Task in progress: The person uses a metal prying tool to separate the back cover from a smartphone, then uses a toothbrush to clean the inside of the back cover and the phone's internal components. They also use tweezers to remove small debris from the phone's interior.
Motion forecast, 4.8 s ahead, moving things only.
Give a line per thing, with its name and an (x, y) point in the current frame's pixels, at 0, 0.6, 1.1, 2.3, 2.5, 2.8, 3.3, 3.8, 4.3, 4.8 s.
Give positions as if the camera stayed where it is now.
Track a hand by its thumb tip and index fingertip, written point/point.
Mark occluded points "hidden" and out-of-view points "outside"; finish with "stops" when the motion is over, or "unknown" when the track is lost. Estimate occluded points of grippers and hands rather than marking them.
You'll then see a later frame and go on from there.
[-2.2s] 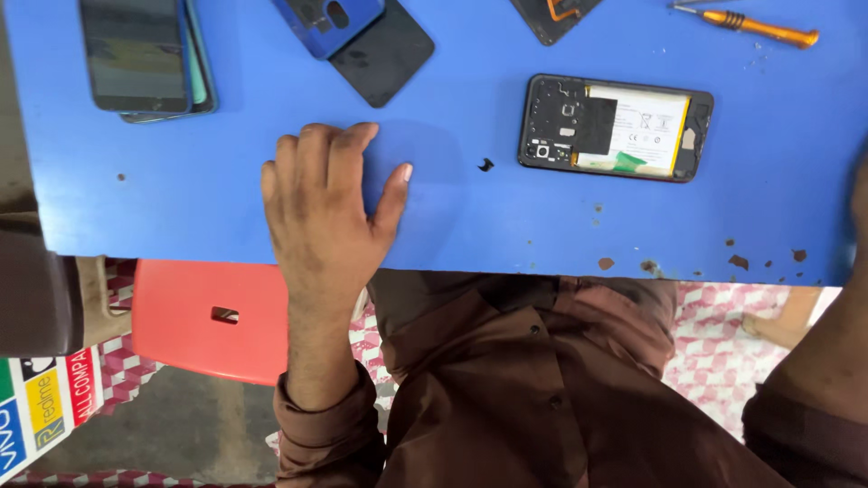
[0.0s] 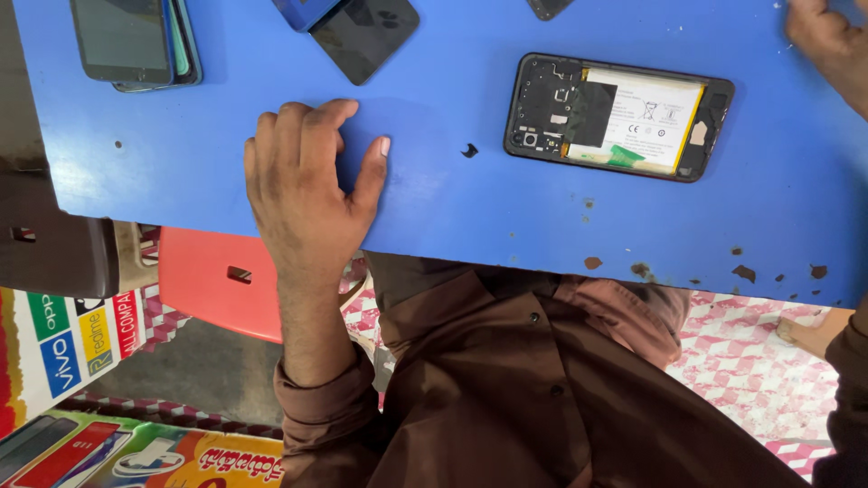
black phone back cover with orange flex cable: (548, 7) (548, 7) (548, 7) outside outside outside (687, 148) (690, 157) (705, 69) (729, 71)
grey toothbrush: hidden hidden hidden outside outside outside (740, 162) (767, 159) (845, 164) (810, 139)
opened smartphone with exposed battery: (618, 118) (618, 118) (618, 118) (618, 118) (618, 118) (618, 118) (618, 118) (618, 118) (671, 16) (683, 10)
left hand: (387, 136)/(348, 115) (391, 143)/(349, 113) (391, 146)/(351, 117) (618, 13)/outside (612, 9)/outside outside (646, 126)/(643, 74) (588, 190)/(680, 63) (611, 122)/(650, 14) (605, 160)/(706, 0)
right hand: (740, 42)/(753, 0) (739, 21)/outside (756, 12)/outside outside outside outside (761, 223)/(762, 206) (778, 209)/(790, 187) (817, 210)/(860, 180) (804, 190)/(828, 161)

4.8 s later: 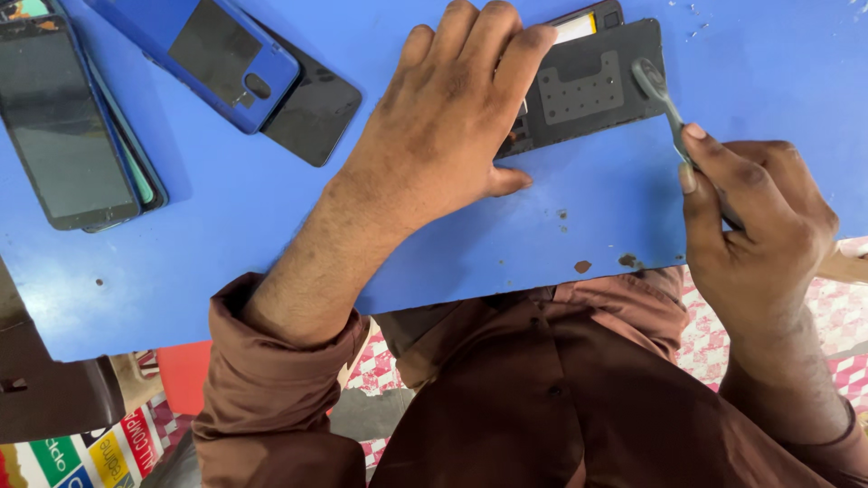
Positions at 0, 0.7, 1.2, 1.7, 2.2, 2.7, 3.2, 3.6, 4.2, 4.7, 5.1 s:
black phone back cover with orange flex cable: (576, 88) (572, 102) (566, 107) (543, 112) (546, 112) (565, 163) (596, 183) (612, 174) (618, 163) (622, 168) (627, 165)
grey toothbrush: (674, 122) (673, 121) (678, 118) (677, 108) (687, 106) (702, 110) (705, 121) (606, 201) (650, 163) (704, 146) (640, 175)
opened smartphone with exposed battery: (549, 38) (535, 87) stops
left hand: (518, 180)/(538, 39) (509, 180)/(545, 10) (494, 188)/(521, 58) (439, 96)/(377, 54) (531, 201)/(455, 125) (546, 244)/(488, 171) (563, 260)/(519, 184) (577, 261)/(526, 175) (569, 238)/(541, 180) stops
right hand: (689, 165)/(692, 138) (691, 166)/(693, 142) (686, 158)/(694, 134) (679, 162)/(693, 131) (690, 177)/(700, 140) (695, 181)/(718, 147) (695, 184)/(716, 157) (645, 235)/(642, 223) (685, 202)/(682, 208) (699, 193)/(706, 215) (717, 205)/(694, 197)

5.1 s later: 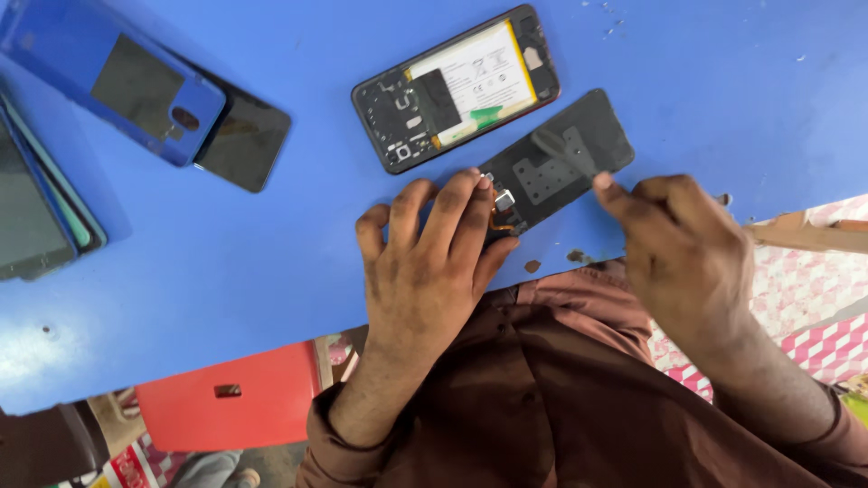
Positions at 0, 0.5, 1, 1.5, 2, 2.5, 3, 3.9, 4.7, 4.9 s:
black phone back cover with orange flex cable: (553, 163) (557, 160) (561, 160) (564, 159) (561, 161) (558, 163) (569, 173) stops
grey toothbrush: (579, 164) (599, 169) (630, 194) (632, 188) (660, 175) (650, 173) (657, 136) (676, 214) (654, 201) (591, 223)
right hand: (657, 186)/(633, 181) (664, 196)/(645, 185) (637, 238)/(639, 230) (636, 251)/(651, 262) (664, 236)/(664, 251) (687, 225)/(686, 236) (693, 181)/(678, 170) (704, 238)/(698, 230) (665, 248)/(663, 246) (630, 259)/(622, 244)

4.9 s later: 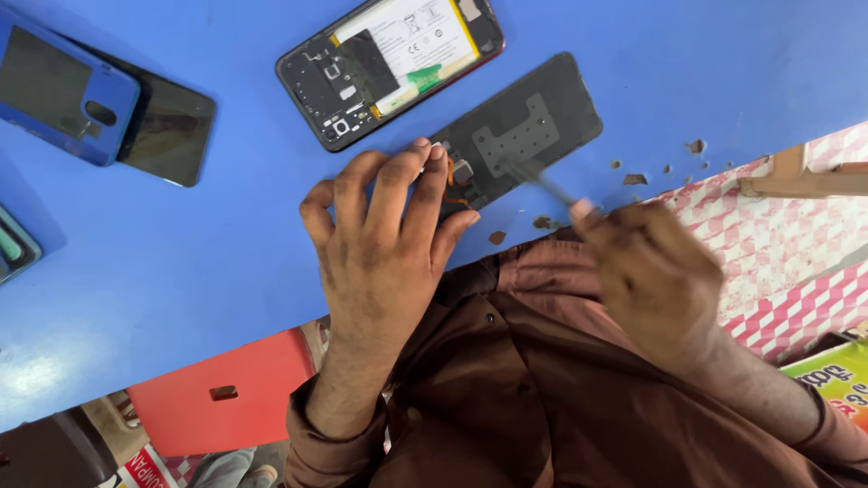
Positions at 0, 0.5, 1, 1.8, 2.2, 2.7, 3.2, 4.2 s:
grey toothbrush: (556, 192) (566, 172) (546, 140) (603, 124) (610, 117) (600, 146) (598, 153) (495, 150)
right hand: (599, 226)/(588, 212) (584, 228)/(582, 224) (592, 187)/(575, 171) (618, 171)/(608, 166) (649, 164)/(637, 161) (637, 173)/(629, 168) (652, 168)/(631, 157) (544, 173)/(521, 154)

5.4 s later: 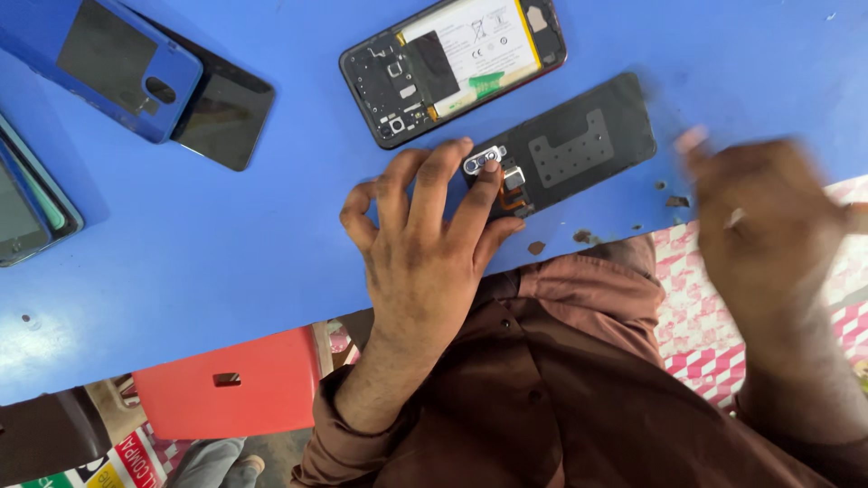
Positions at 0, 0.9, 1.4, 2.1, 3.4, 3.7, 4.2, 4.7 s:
black phone back cover with orange flex cable: (564, 148) (564, 147) (552, 134) (561, 163) (590, 180) (546, 229) (562, 223) (558, 223)
grey toothbrush: (671, 119) (710, 137) (613, 183) (529, 260) (765, 204) (601, 160) (594, 166) (593, 157)
left hand: (524, 223)/(487, 173) (523, 222)/(483, 171) (523, 221)/(476, 159) (516, 272)/(488, 161) (585, 251)/(596, 213) (542, 335)/(552, 258) stops
right hand: (678, 172)/(674, 178) (720, 193)/(724, 201) (632, 236)/(621, 219) (574, 274)/(567, 266) (763, 246)/(745, 204) (659, 185)/(644, 173) (654, 182)/(661, 197) (637, 183)/(648, 184)

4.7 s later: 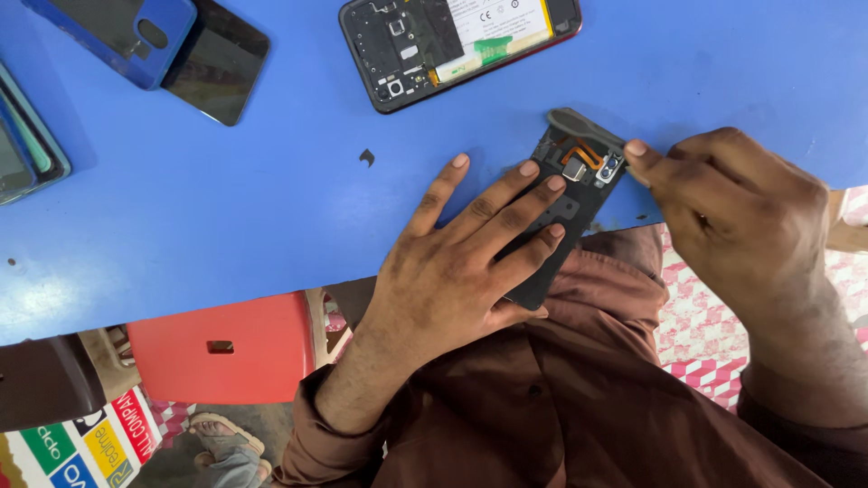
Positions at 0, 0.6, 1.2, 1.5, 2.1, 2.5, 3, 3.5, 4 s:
black phone back cover with orange flex cable: (566, 206) (571, 202) (569, 200) (577, 205) (573, 200) (573, 198) (573, 193) (582, 186) (579, 187)
grey toothbrush: (608, 138) (695, 115) (680, 132) (695, 164) (666, 167) (746, 132) (722, 140) (701, 155) (656, 178)
left hand: (542, 320)/(551, 241) (549, 317)/(556, 236) (545, 315)/(556, 238) (554, 318)/(560, 238) (554, 305)/(563, 228) (555, 303)/(565, 226) (560, 297)/(563, 225) (550, 274)/(566, 221) (538, 280)/(575, 216)
right hand: (652, 169)/(663, 170) (693, 165)/(718, 187) (703, 181)/(704, 190) (733, 189)/(730, 193) (728, 196)/(739, 207) (719, 198)/(732, 198) (708, 208)/(730, 219) (725, 205)/(736, 191) (684, 230)/(691, 210)

